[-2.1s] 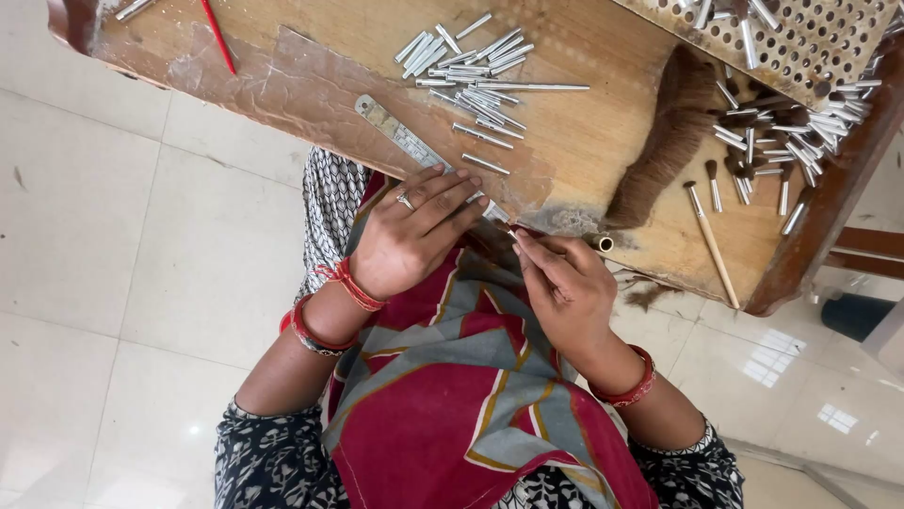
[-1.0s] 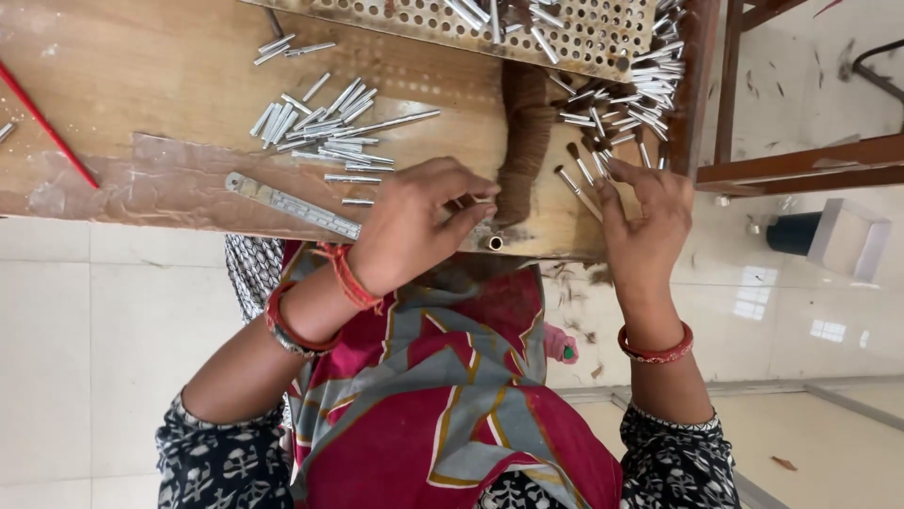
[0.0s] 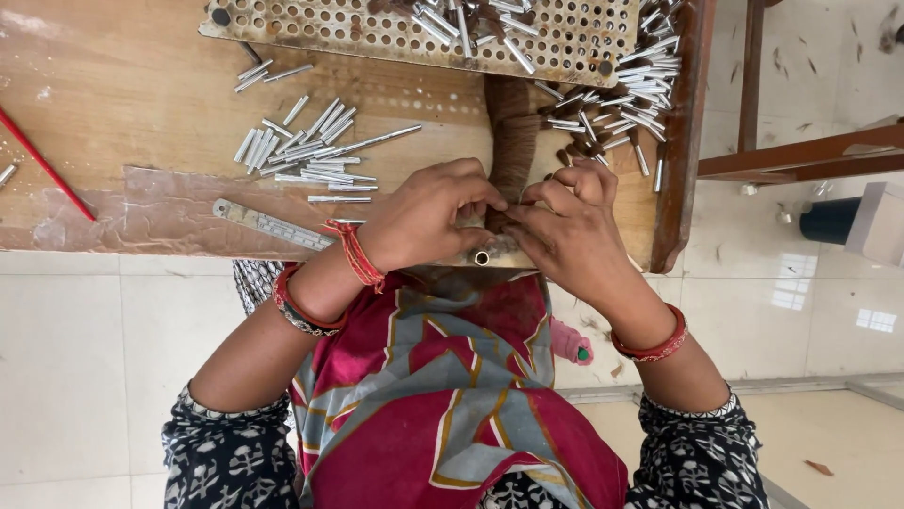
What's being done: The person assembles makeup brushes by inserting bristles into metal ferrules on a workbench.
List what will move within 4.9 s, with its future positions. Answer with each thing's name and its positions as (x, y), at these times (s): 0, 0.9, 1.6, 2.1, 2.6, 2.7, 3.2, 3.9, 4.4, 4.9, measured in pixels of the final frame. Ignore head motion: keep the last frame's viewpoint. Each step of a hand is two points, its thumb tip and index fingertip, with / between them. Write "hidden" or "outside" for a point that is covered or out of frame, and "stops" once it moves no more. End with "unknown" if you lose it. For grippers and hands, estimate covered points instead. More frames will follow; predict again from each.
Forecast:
small brass cup: (482, 259) (482, 259) (480, 257) (418, 210) (409, 208) stops
long bundle of brown bristles: (513, 141) (513, 141) (513, 141) (513, 141) (513, 141) (513, 141) (509, 167) (506, 195) (505, 155) (505, 155)
tuft of brown bristles: (497, 219) (497, 216) (548, 263) (489, 243) hidden hidden hidden hidden hidden hidden
left hand: (488, 244)/(498, 208) (490, 228)/(494, 207) (481, 285)/(483, 239) (422, 221)/(414, 200) (476, 271)/(473, 197) (468, 274)/(459, 185) (481, 246)/(472, 163) (504, 217)/(531, 155) (497, 219)/(538, 142) (498, 217)/(535, 132)
right hand: (515, 235)/(512, 215) (512, 231)/(514, 216) (558, 274)/(566, 264) (499, 258)/(499, 242) (504, 264)/(517, 235) (522, 276)/(540, 213) (592, 269)/(560, 171) (533, 287)/(514, 261) (545, 277)/(518, 259) (519, 266)/(512, 256)

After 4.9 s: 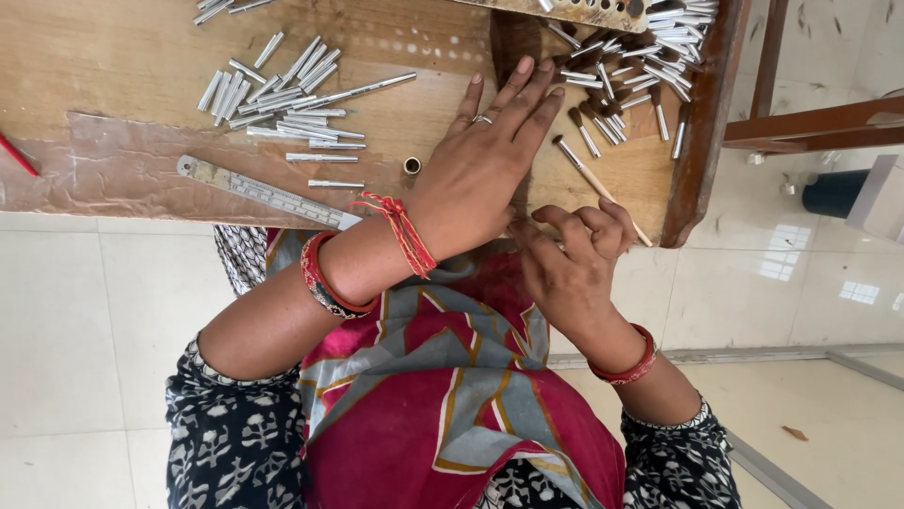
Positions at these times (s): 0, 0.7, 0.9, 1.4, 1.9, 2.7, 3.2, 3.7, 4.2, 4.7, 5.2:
small brass cup: (411, 165) (411, 165) (411, 165) (411, 165) (411, 165) (413, 171) (482, 249) (480, 261) (479, 262) (479, 260) (489, 233)
tuft of brown bristles: hidden (506, 234) (507, 234) (496, 245) (502, 268) (517, 253) (501, 247) (503, 263) (492, 258) (490, 258) (492, 231)
left hand: (504, 184)/(554, 87) (507, 176)/(552, 83) (507, 173)/(550, 87) (488, 264)/(484, 236) (498, 269)/(497, 266) (418, 185)/(410, 154) (463, 257)/(467, 231) (462, 269)/(473, 248) (468, 275)/(465, 225) (466, 271)/(462, 219) (461, 266)/(452, 231)
right hand: (525, 239)/(518, 227) (521, 243)/(514, 226) (524, 245)/(515, 227) (514, 255)/(514, 248) (499, 287)/(509, 253) (524, 254)/(523, 244) (514, 253)/(511, 240) (493, 273)/(499, 237) (489, 282)/(498, 243) (480, 274)/(491, 227) (487, 238)/(484, 218)

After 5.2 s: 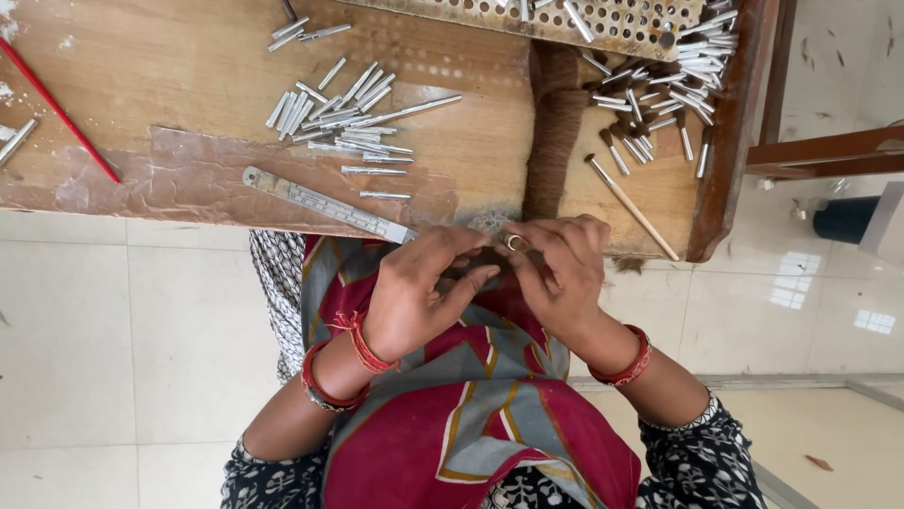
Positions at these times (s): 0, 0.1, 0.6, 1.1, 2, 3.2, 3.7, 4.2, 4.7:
tuft of brown bristles: (516, 243) (509, 239) (507, 241) (506, 241) (504, 239) (516, 278) (509, 289) (502, 276) (507, 269)
left hand: (489, 272)/(482, 238) (491, 272)/(483, 239) (501, 269)/(493, 233) (503, 259)/(493, 233) (493, 251)/(492, 234) (497, 281)/(501, 283) (497, 291)/(500, 290) (471, 271)/(469, 270) (347, 146)/(352, 141)
right hand: (510, 249)/(509, 230) (511, 250)/(510, 230) (512, 255)/(509, 232) (512, 257)/(510, 232) (505, 247)/(505, 227) (536, 282)/(533, 272) (515, 301)/(508, 271) (518, 289)/(512, 276) (532, 279)/(526, 261)

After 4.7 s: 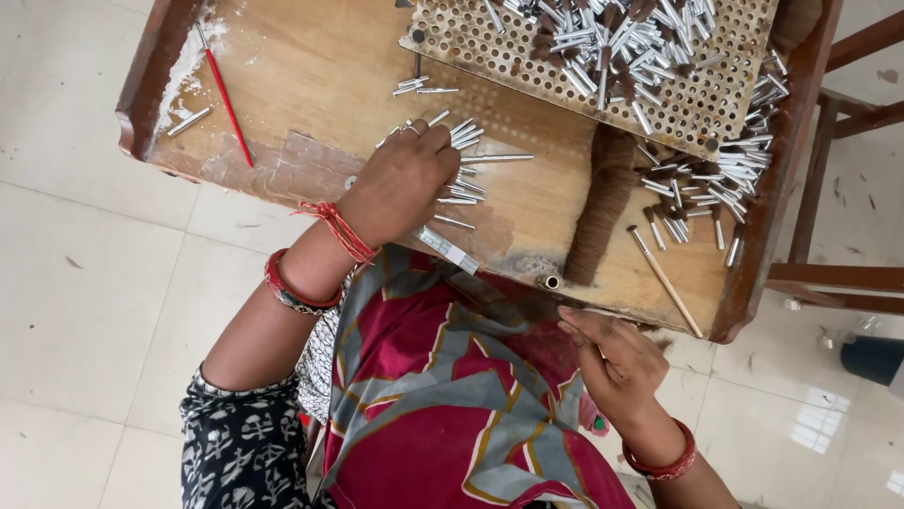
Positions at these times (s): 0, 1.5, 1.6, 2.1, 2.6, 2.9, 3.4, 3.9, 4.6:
silver ferrule: hidden (555, 329) (553, 330) (551, 311) (554, 315) (549, 309) (555, 314) (554, 308) (599, 322)
tuft of brown bristles: (552, 311) (566, 337) (566, 338) (568, 319) (579, 333) (573, 325) (578, 324) (577, 313) (568, 302)
left hand: (436, 183)/(442, 180) (537, 311)/(540, 311) (538, 310)/(541, 312) (534, 300)/(532, 295) (535, 308)/(535, 298) (536, 308)/(535, 292) (534, 309)/(535, 299) (532, 307)/(530, 299) (527, 272)/(530, 233)
right hand: (573, 325)/(572, 306) (570, 336)/(575, 326) (568, 335)/(574, 325) (567, 323)/(569, 301) (556, 332)/(583, 281) (574, 337)/(579, 309) (575, 335)/(587, 307) (556, 342)/(579, 302) (599, 329)/(616, 329)

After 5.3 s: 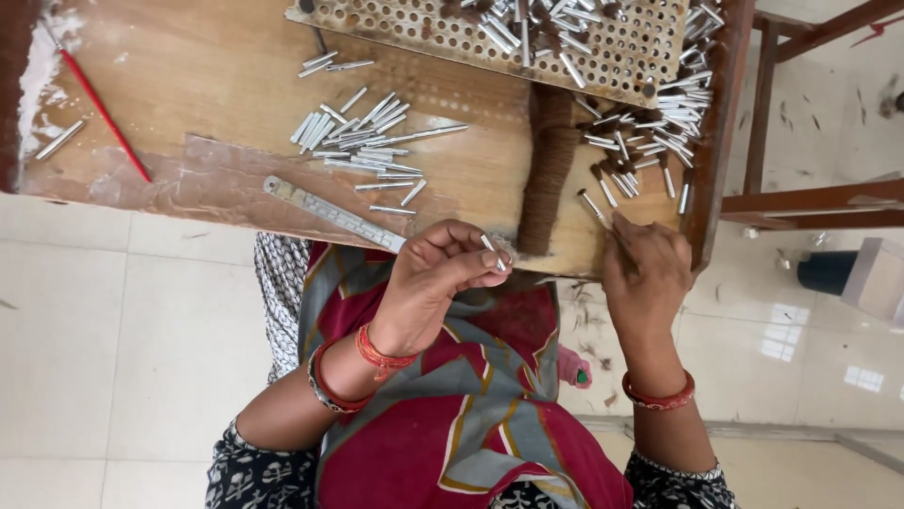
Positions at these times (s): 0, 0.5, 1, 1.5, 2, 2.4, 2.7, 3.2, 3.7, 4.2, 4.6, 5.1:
wooden-handled brush: (607, 226) (559, 298) (555, 300) (618, 250) (628, 229) stops
silver ferrule: (493, 252) (495, 239) (498, 248) (502, 241) (527, 283) (526, 283) (526, 277) (501, 286) (441, 268) (428, 262) (449, 267) (534, 224)
tuft of brown bristles: (506, 269) (512, 257) (508, 258) (505, 259) (518, 264) (528, 268) (535, 271) (480, 266) (430, 261) (421, 256) (438, 261) (522, 211)
left hand: (485, 257)/(486, 245) (489, 247)/(495, 232) (492, 258)/(493, 240) (495, 261)/(499, 242) (520, 296)/(522, 281) (520, 301)/(524, 284) (516, 300)/(519, 272) (450, 309)/(466, 286) (383, 264)/(393, 240) (382, 267)/(393, 241) (402, 268)/(398, 242) (539, 234)/(546, 221)
right hand: (607, 240)/(610, 219) (545, 292)/(543, 271) (541, 295)/(539, 273) (604, 240)/(609, 232) (534, 289)/(536, 274) (536, 281)/(538, 271) (533, 283)/(536, 272) (506, 297)/(512, 283) (455, 278)/(447, 260) (442, 272)/(436, 258) (463, 277)/(458, 262) (605, 242)/(592, 224)

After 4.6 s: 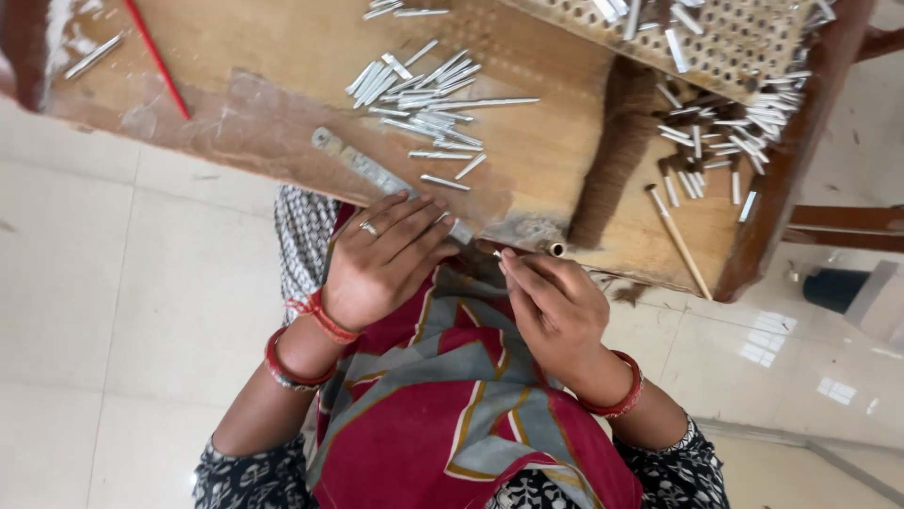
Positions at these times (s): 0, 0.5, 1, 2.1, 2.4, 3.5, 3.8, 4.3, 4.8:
silver ferrule: (499, 254) (597, 220) (692, 187) stops
tuft of brown bristles: (486, 246) (586, 204) (683, 163) stops
left hand: (446, 249)/(447, 221) (593, 231)/(602, 218) (591, 226)/(594, 216) (582, 224)/(595, 204) (598, 224)/(596, 202) (577, 234)/(587, 217) (577, 237)/(590, 213) (584, 217)/(601, 200) (570, 271)/(569, 250)
right hand: (506, 266)/(506, 250) (654, 247)/(646, 227) (609, 279)/(589, 250) (593, 274)/(589, 256) (585, 274)/(586, 251) (586, 272)/(582, 250) (588, 267)/(586, 252) (586, 271)/(584, 247) (578, 276)/(583, 261)

